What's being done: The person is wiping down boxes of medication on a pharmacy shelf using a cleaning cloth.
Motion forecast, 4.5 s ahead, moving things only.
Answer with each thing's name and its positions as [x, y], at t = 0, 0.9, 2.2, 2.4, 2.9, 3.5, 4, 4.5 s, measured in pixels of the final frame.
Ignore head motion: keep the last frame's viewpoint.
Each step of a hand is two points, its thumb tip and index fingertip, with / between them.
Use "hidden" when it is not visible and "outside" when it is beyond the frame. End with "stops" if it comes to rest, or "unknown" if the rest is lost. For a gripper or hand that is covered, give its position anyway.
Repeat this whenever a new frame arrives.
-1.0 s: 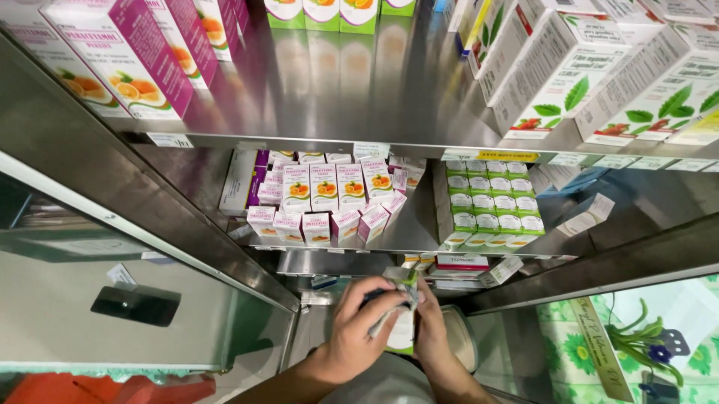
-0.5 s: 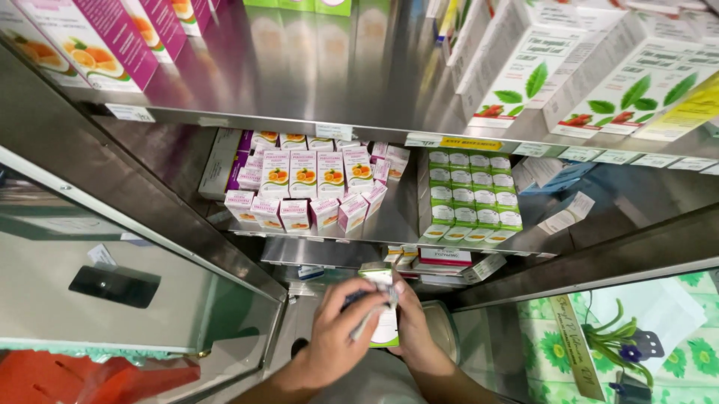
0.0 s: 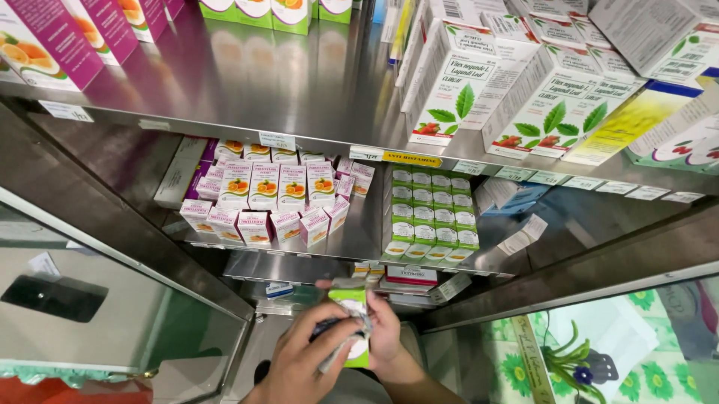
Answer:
grey-white cleaning cloth: [340, 337] [379, 368] [380, 271] [383, 270] [384, 257] [376, 258] [257, 224] outside
green and white medicine box: [352, 323] [383, 331] [403, 251] [405, 251] [399, 236] stops
left hand: [349, 342]/[356, 322] [380, 372]/[393, 345] [390, 267]/[390, 240] [394, 263]/[392, 238] [395, 252]/[391, 227] [382, 252]/[370, 229] [269, 221]/[261, 197] outside
right hand: [366, 291]/[327, 287] [359, 351]/[386, 297] [389, 265]/[415, 251] [400, 265]/[415, 249] [403, 255]/[419, 246] [404, 259]/[411, 260] [362, 221]/[363, 205] outside

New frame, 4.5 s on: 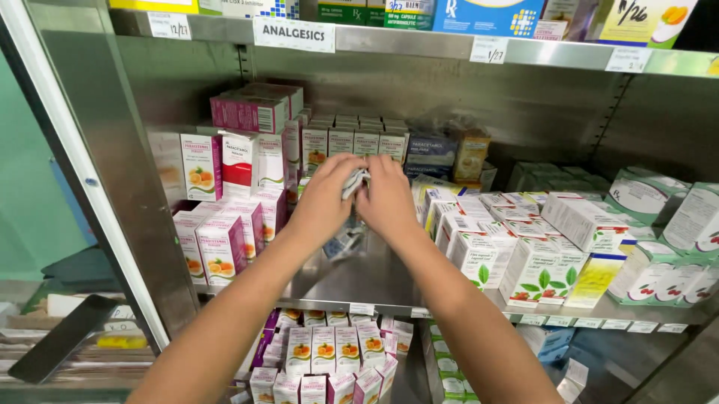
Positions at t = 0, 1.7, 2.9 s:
grey-white cleaning cloth: [353, 191] [368, 361] outside
left hand: [352, 190]/[367, 165] [368, 356]/[384, 356] outside/[378, 387]
right hand: [364, 189]/[365, 169] outside outside/[424, 402]

